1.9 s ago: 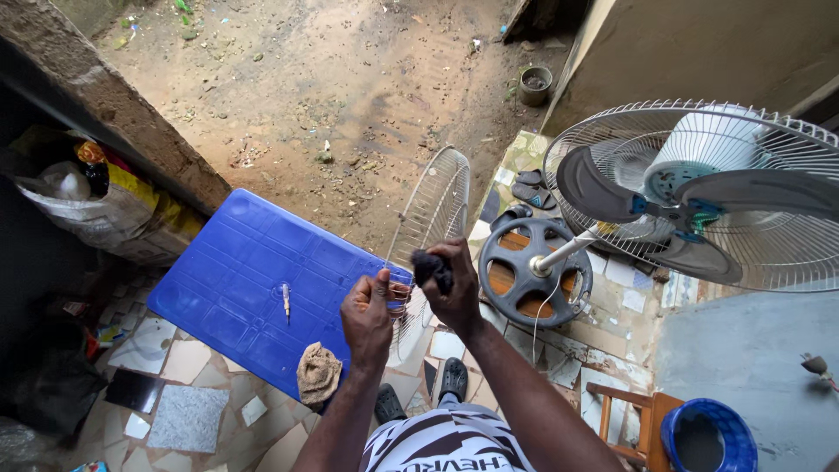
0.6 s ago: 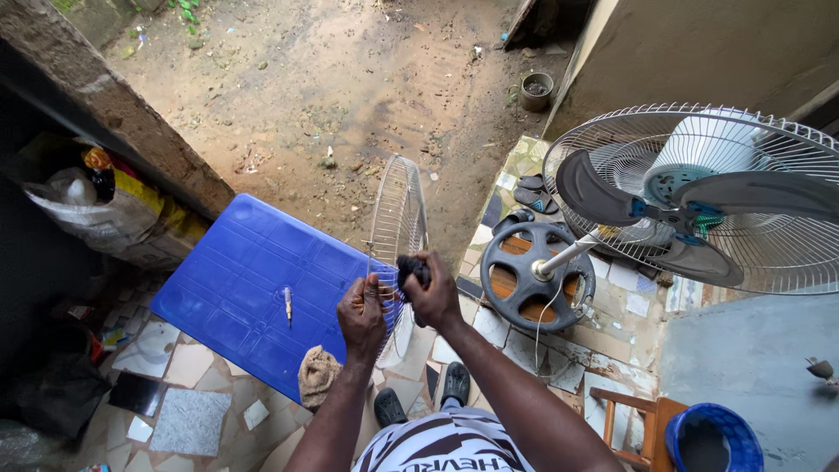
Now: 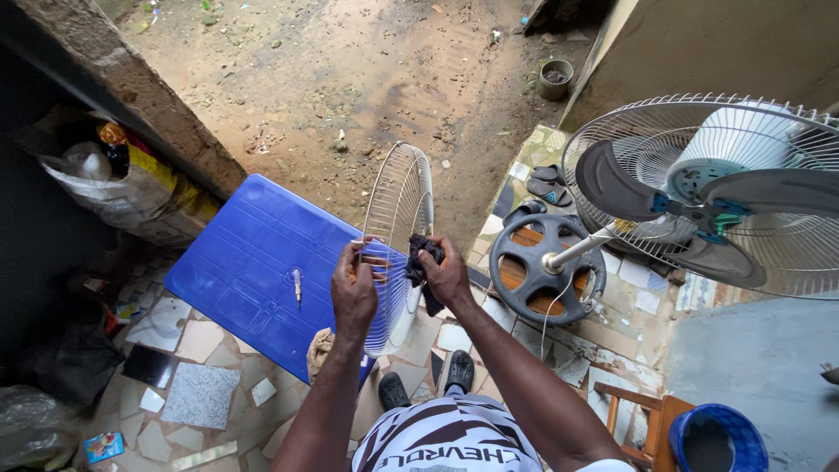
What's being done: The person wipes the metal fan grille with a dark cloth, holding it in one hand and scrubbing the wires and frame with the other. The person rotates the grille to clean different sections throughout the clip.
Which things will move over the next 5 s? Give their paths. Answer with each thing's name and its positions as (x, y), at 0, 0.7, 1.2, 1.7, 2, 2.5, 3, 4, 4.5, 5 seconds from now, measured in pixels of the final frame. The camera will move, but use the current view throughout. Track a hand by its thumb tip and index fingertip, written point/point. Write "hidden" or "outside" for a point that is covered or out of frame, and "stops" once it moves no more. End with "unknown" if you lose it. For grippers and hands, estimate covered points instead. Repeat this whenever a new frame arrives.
white wire fan grille with gold hub: (399, 245) (402, 253) (398, 256) (394, 252) (389, 253) (386, 252) (422, 233) (435, 269) stops
dark cloth: (423, 261) (413, 238) (414, 228) (425, 244) (411, 258) (418, 256) (431, 253) (437, 238) (450, 213) (451, 212)
left hand: (364, 265)/(372, 242) (378, 251)/(384, 263) (377, 251)/(378, 269) (373, 251)/(377, 236) (358, 254)/(368, 240) (359, 245)/(369, 238) (379, 256)/(394, 262) (411, 273)/(420, 264) stops
right hand: (418, 253)/(425, 240) (410, 251)/(413, 231) (411, 237)/(411, 218) (420, 245)/(424, 230) (408, 260)/(409, 242) (414, 259)/(413, 244) (427, 251)/(428, 233) (429, 244)/(429, 229) (440, 223)/(452, 209) (451, 194)/(458, 172)

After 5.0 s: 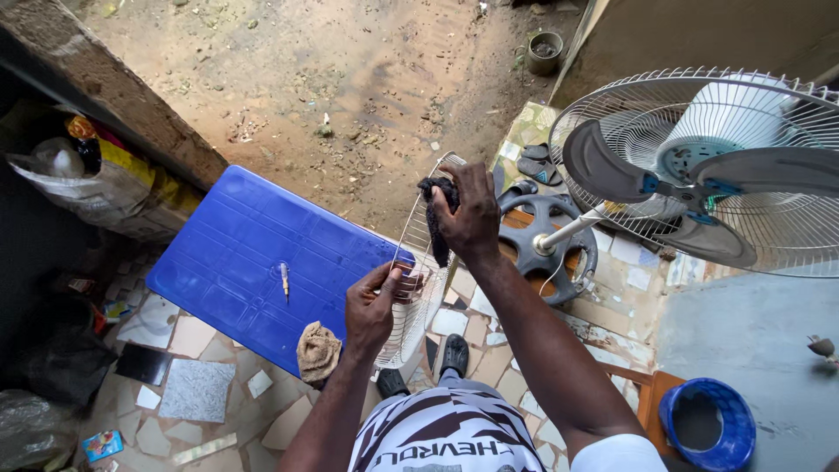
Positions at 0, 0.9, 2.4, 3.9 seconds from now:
white wire fan grille with gold hub: (423, 265) (421, 279) (410, 223) (429, 256)
dark cloth: (438, 207) (412, 246) (433, 237) (446, 204)
left hand: (397, 272)/(404, 261) (397, 272)/(404, 259) (371, 256)/(382, 247) (398, 277)/(408, 268)
right hand: (437, 188)/(444, 165) (415, 254)/(416, 236) (437, 247)/(440, 228) (439, 204)/(424, 158)

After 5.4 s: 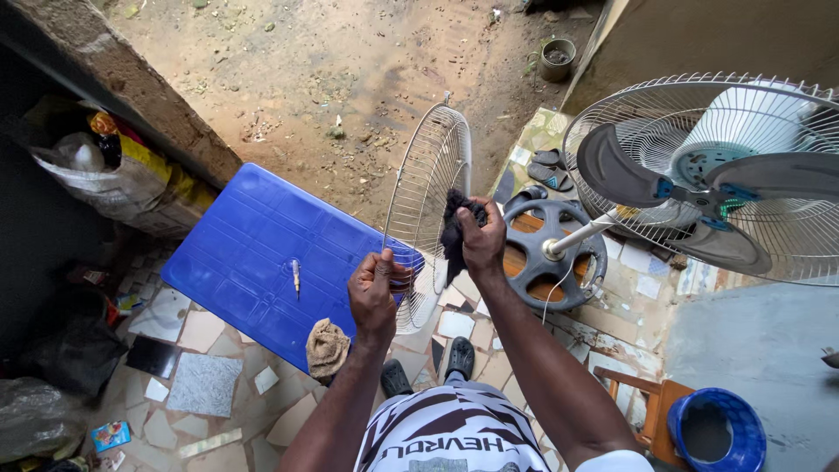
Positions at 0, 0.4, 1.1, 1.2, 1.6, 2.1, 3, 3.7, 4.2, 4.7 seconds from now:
white wire fan grille with gold hub: (427, 216) (424, 217) (419, 207) (417, 208) (415, 213) (428, 212) (422, 211) (408, 215) (394, 211) (400, 210)
dark cloth: (456, 226) (447, 238) (455, 227) (438, 221) (449, 218) (451, 210) (424, 224) (439, 224) (423, 275) (445, 244)
left hand: (384, 253)/(397, 272) (375, 257)/(391, 274) (374, 258)/(388, 274) (376, 256)/(389, 272) (359, 255)/(375, 274) (349, 251)/(365, 274) (332, 239)/(344, 261) (320, 242)/(337, 264) (304, 242)/(324, 265) (306, 244)/(323, 267)
right hand: (458, 210)/(461, 200) (446, 237)/(450, 222) (460, 216)/(461, 208) (440, 228)/(443, 212) (450, 218)/(457, 200) (445, 201)/(447, 182) (429, 235)/(421, 200) (442, 228)/(430, 201) (428, 289)/(420, 266) (448, 243)/(444, 222)

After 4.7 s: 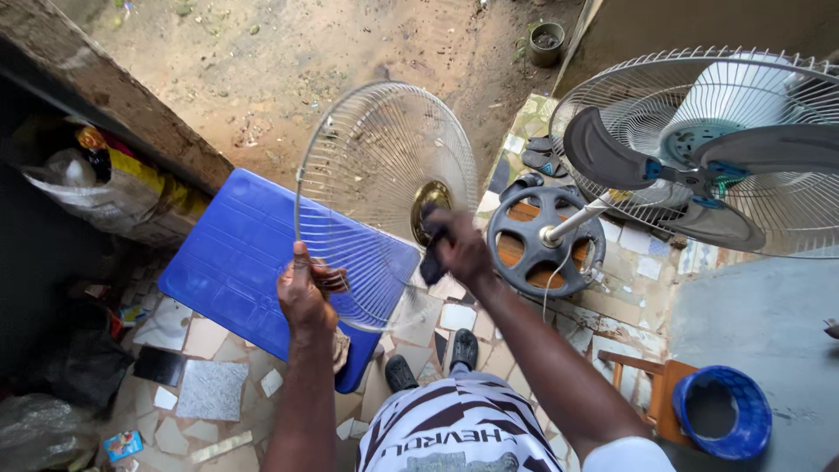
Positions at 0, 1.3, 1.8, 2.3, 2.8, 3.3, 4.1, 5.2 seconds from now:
white wire fan grille with gold hub: (387, 207) (401, 200) (398, 200) (399, 203) (395, 203) (399, 194) (396, 194) (388, 207)
dark cloth: (434, 239) (460, 210) (462, 212) (458, 206) (440, 263) (461, 216) (474, 225) (443, 228)
left hand: (294, 246)/(312, 268) (301, 246)/(321, 273) (294, 245)/(315, 272) (299, 244)/(317, 272) (297, 242)/(315, 269) (313, 249)/(332, 275) (297, 248)/(318, 276) (300, 249)/(318, 273)
right hand: (438, 237)/(432, 217) (467, 177)/(472, 166) (458, 194)/(466, 177) (464, 180)/(474, 167) (435, 267)/(432, 244) (459, 179)/(467, 178) (474, 198)/(472, 197) (434, 247)/(445, 208)

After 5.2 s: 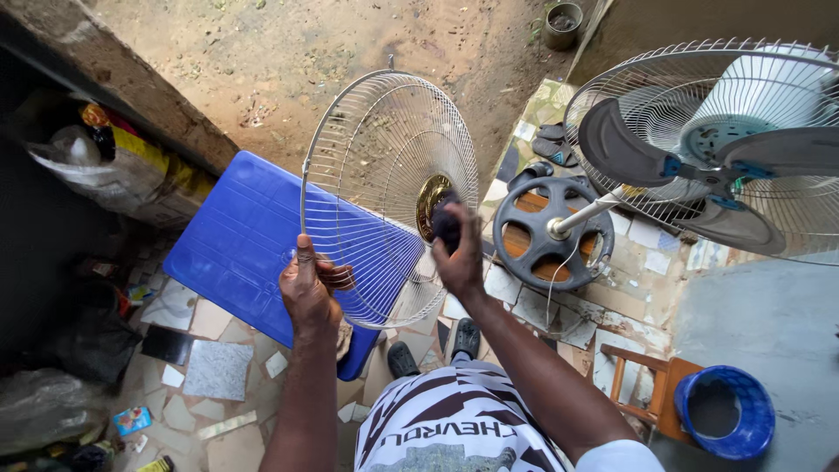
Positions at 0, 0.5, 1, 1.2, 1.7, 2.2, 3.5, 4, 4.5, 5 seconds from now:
white wire fan grille with gold hub: (389, 199) (386, 194) (397, 196) (388, 195) (394, 183) (412, 202) (402, 200) (408, 219) (434, 222) (428, 210)
dark cloth: (446, 222) (447, 218) (453, 183) (428, 230) (473, 196) (390, 220) (435, 238) (422, 235) (404, 228) (462, 218)
left hand: (300, 241)/(318, 266) (289, 241)/(311, 269) (305, 243)/(326, 270) (298, 237)/(319, 266) (301, 240)/(320, 267) (329, 244)/(348, 269) (362, 250)/(370, 274) (371, 254)/(381, 277) (381, 259)/(388, 288) (371, 258)/(387, 280)
right hand: (436, 241)/(448, 202) (441, 243)/(448, 197) (442, 195)/(463, 153) (419, 250)/(424, 210) (469, 193)/(481, 167) (387, 247)/(388, 201) (431, 238)/(440, 209) (417, 244)/(425, 213) (402, 247)/(394, 217) (463, 222)/(479, 182)

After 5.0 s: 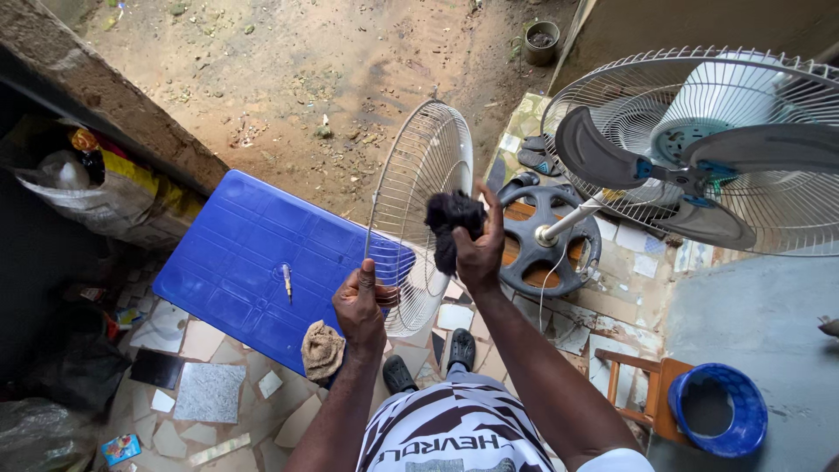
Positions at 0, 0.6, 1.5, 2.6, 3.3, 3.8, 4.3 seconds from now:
white wire fan grille with gold hub: (419, 216) (401, 200) (408, 201) (394, 191) (376, 199) (389, 205) (412, 228)
dark cloth: (452, 223) (452, 223) (384, 249) (390, 254) (438, 231) (401, 238) (384, 253)
left hand: (365, 265)/(381, 287) (338, 252)/(354, 274) (325, 246)/(343, 274) (318, 241)/(339, 268) (308, 247)/(330, 274) (329, 247)/(353, 271) (342, 249)/(363, 271)
right hand: (453, 227)/(468, 187) (469, 205)/(462, 191) (393, 269)/(387, 235) (392, 275)/(381, 246) (435, 230)/(442, 205) (399, 253)/(389, 213) (392, 265)/(377, 254)

